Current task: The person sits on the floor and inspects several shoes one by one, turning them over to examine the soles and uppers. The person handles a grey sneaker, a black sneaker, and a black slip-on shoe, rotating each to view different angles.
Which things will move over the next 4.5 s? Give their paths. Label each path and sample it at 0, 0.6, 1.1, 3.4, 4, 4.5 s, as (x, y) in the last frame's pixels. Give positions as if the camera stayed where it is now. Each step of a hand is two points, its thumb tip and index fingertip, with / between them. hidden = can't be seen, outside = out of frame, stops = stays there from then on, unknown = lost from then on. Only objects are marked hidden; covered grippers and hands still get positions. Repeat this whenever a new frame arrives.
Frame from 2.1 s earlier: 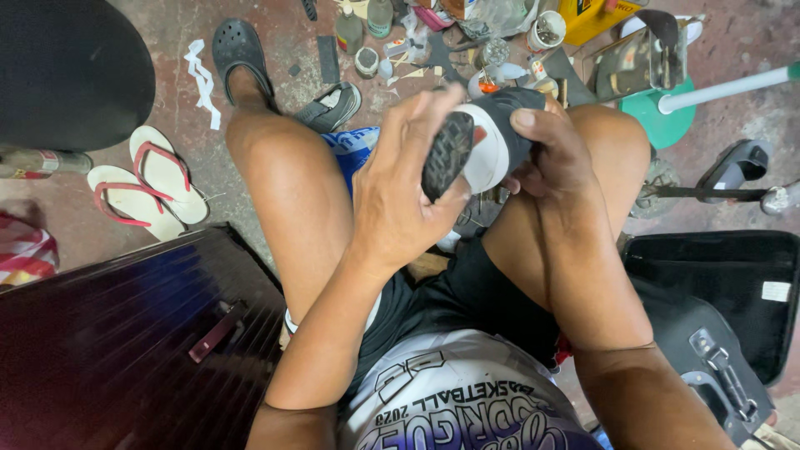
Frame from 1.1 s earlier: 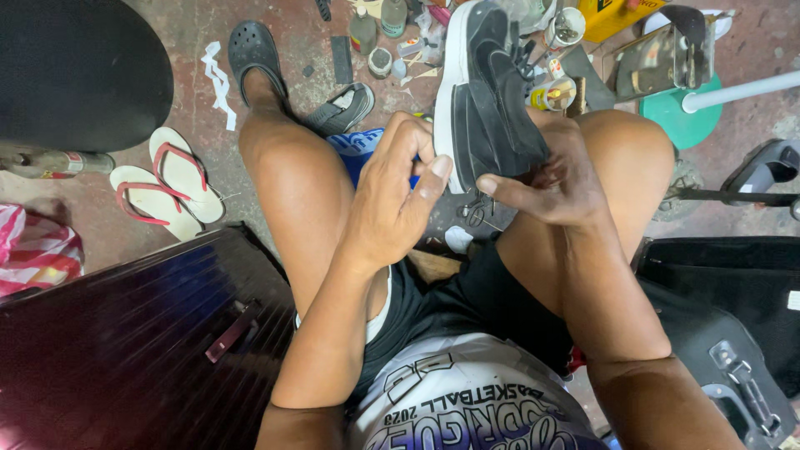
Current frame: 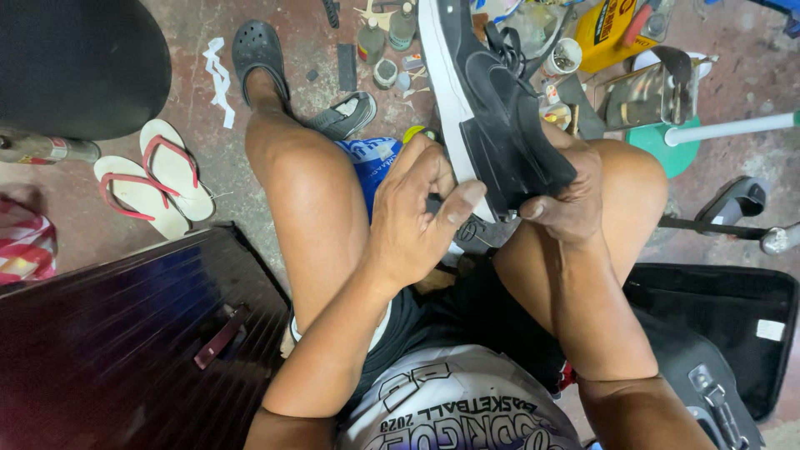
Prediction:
black sneaker with white midsole and loose outsole: (490, 110) (495, 106) (489, 108) (560, 91) (537, 129) (522, 155)
left hand: (479, 188)/(445, 191) (462, 185)/(450, 179) (451, 189)/(452, 169) (518, 59)/(509, 31) (514, 102)/(490, 80) (498, 134)/(478, 66)
right hand: (524, 212)/(508, 162) (523, 201)/(507, 161) (503, 204)/(504, 172) (607, 131)/(595, 70) (568, 138)/(569, 94) (530, 160)/(540, 102)

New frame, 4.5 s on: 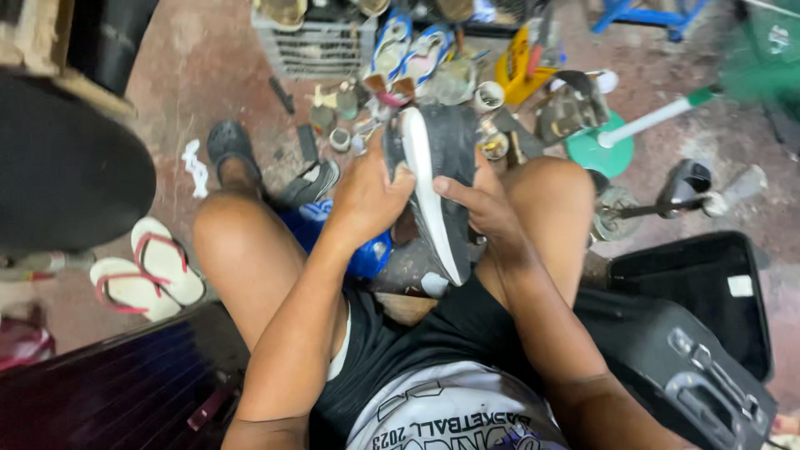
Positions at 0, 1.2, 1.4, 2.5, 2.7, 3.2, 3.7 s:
left hand: (407, 168)/(380, 122) (404, 160)/(393, 129) (412, 152)/(396, 123) (413, 145)/(401, 110) (414, 146)/(399, 119) (423, 163)/(400, 140) (378, 160)/(363, 160)
right hand: (438, 183)/(439, 138) (441, 190)/(440, 151) (449, 188)/(447, 150) (452, 184)/(444, 154) (449, 184)/(443, 153) (457, 193)/(446, 154) (448, 193)/(446, 162)

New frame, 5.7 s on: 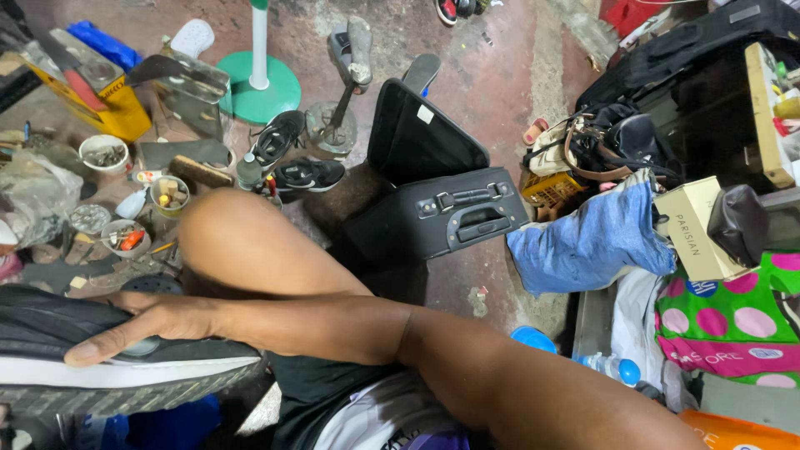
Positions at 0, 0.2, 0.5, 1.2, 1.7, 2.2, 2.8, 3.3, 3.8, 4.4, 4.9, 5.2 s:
black sneaker with white midsole and loose outsole: (100, 356) (98, 346) (107, 324) (83, 332) (87, 342) (117, 319) (104, 322) (120, 311) (105, 297) (154, 310) (124, 279) (103, 258)
right hand: (99, 351)/(84, 327) (116, 333)/(94, 339) (144, 294)/(108, 293) (130, 294)/(87, 296) (130, 350)/(49, 300) (177, 313)/(90, 296) (151, 330)/(63, 301) (182, 305)/(103, 291) (151, 279)/(64, 277) (177, 244)/(107, 251) (171, 260)/(112, 265) (185, 248)/(121, 263)

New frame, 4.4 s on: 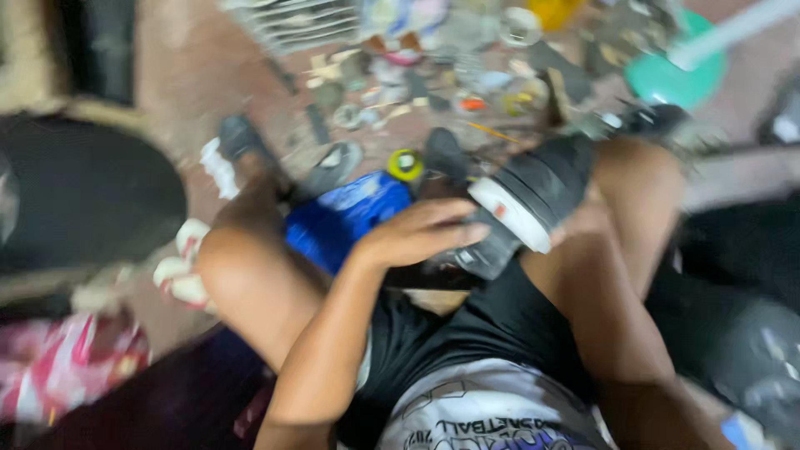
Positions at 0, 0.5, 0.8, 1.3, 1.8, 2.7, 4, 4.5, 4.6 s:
black sneaker with white midsole and loose outsole: (525, 202) (518, 157) (539, 137) (570, 149) (571, 184) (571, 171) (561, 179) (539, 196) (560, 186)
left hand: (479, 234)/(488, 216) (478, 192)/(493, 186) (475, 229)/(489, 227) (479, 247)/(495, 243) (472, 243)/(475, 239) (490, 209)/(506, 221) (507, 233)/(512, 231) (507, 246)/(515, 234) (505, 245)/(514, 232)
right hand: (604, 181)/(540, 132) (563, 177)/(511, 136) (573, 175)/(515, 139) (637, 150)/(551, 98) (631, 175)/(551, 122) (624, 195)/(546, 133) (625, 195)/(541, 147) (618, 196)/(525, 159) (634, 192)/(537, 153)

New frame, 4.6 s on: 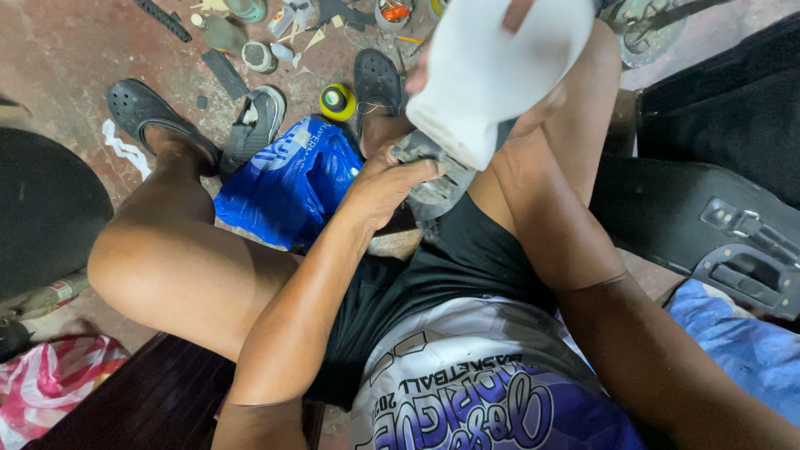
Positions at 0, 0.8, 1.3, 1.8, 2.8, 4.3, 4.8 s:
black sneaker with white midsole and loose outsole: (488, 81) (496, 52) (484, 57) (467, 67) (440, 92) (205, 134) (98, 113)
left hand: (443, 167)/(452, 149) (437, 146)/(452, 149) (433, 155)/(448, 148) (425, 186)/(445, 175) (353, 135)/(371, 138) (247, 176)/(103, 110) outside
right hand: (569, 67)/(449, 40) (586, 33)/(467, 13) (574, 36)/(466, 11) (562, 14)/outside (522, 17)/(413, 27) (259, 234)/(44, 170) (216, 142)/(68, 53)

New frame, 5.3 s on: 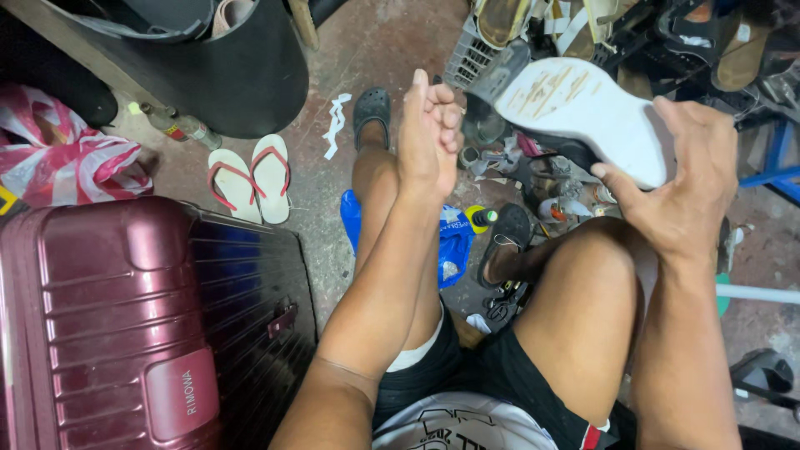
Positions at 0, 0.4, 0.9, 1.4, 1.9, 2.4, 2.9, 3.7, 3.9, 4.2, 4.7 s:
black sneaker with white midsole and loose outsole: (588, 119) (538, 77) (537, 78) (532, 64) (473, 50) outside (247, 11) (239, 9) (241, 17) (251, 54) (251, 54)
left hand: (415, 77)/(445, 98) (463, 87)/(482, 95) (480, 82)/(493, 92) (515, 89)/(501, 94) (481, 58)/(462, 45) outside outside (204, 22)/(189, 28) (196, 44)/(194, 44) (254, 123)/(249, 121) (358, 252)/(336, 238)
right hand: (601, 171)/(662, 115) (558, 120)/(607, 75) (574, 105)/(602, 77) (542, 111)/(590, 70) (507, 120)/(564, 45) (498, 164)/(502, 113) (506, 183)/(503, 135) (511, 192)/(507, 147) (518, 194)/(515, 150) (536, 200)/(536, 156) (571, 212)/(573, 165)

